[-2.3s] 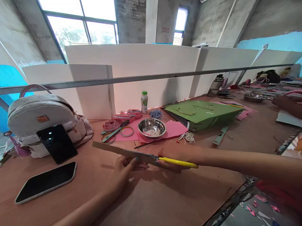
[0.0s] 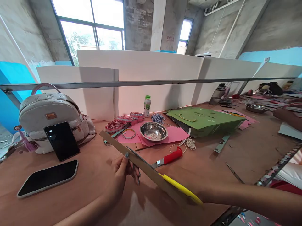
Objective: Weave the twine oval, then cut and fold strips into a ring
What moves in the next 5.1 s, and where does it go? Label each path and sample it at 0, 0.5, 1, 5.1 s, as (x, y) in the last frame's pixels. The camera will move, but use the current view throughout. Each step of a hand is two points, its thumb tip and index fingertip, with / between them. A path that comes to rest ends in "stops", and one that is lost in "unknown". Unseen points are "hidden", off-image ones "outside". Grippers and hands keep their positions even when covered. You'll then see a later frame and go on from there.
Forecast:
long brown cardboard strip: (139, 163) (139, 163) (136, 160) (120, 148)
left hand: (131, 155)/(133, 170) (131, 154)/(134, 169) (131, 155)/(135, 168) (124, 146)/(119, 160)

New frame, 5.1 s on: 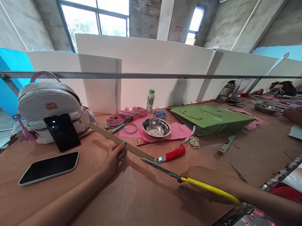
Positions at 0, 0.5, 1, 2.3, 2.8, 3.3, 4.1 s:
left hand: (126, 142)/(120, 155) (126, 141)/(119, 155) (124, 140)/(119, 152) (127, 142)/(124, 153) (127, 142)/(124, 153) (127, 142)/(124, 153) (132, 149)/(128, 162)

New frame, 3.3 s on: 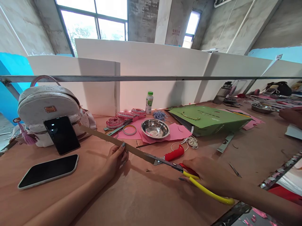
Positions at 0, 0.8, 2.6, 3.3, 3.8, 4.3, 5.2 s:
long brown cardboard strip: (118, 143) (125, 148) (128, 165) (130, 174) (132, 173) (132, 174) (132, 169)
red and yellow handled scissors: hidden (183, 162) (176, 151) (167, 160) (167, 162) (168, 163) (189, 146)
left hand: (126, 143)/(123, 154) (131, 150)/(127, 163) (134, 168)/(134, 176) (134, 177)/(127, 183) (132, 178)/(126, 183) (134, 179)/(127, 184) (133, 174)/(139, 181)

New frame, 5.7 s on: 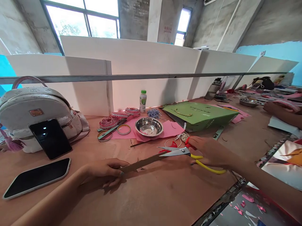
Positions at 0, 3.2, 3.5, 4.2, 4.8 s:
long brown cardboard strip: (126, 169) (118, 158) stops
red and yellow handled scissors: (186, 151) hidden (181, 183) (180, 185) (181, 186)
left hand: (126, 176)/(132, 177) (116, 148)/(107, 156) stops

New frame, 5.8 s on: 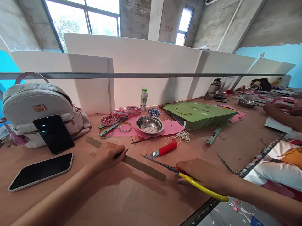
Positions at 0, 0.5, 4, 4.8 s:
long brown cardboard strip: (126, 159) (123, 156) (126, 163) (128, 174)
red and yellow handled scissors: (175, 170) (180, 169) (174, 166) (173, 146)
left hand: (124, 148)/(117, 158) (123, 147)/(117, 157) (125, 153)/(119, 160) (126, 164)/(129, 167)
right hand: (176, 179)/(182, 178) (182, 181)/(190, 171) (176, 176)/(189, 180) (180, 148)/(177, 144)

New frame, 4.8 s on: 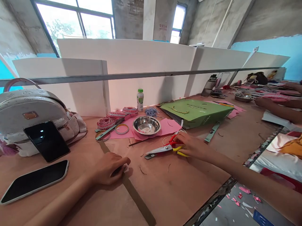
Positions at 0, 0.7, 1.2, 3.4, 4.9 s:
long brown cardboard strip: (125, 179) (126, 181) (126, 181) (125, 181) (129, 185)
thin curved cardboard sliver: (142, 170) (142, 170) (141, 170) (168, 170) hidden
left hand: (123, 168)/(126, 171) (123, 167)/(126, 170) (121, 168)/(126, 170) (122, 168)/(127, 170) outside
right hand: (177, 148)/(175, 144) (142, 154)/(142, 152) (141, 163)/(141, 163) (170, 159)/(170, 165) (196, 179)/(190, 182)

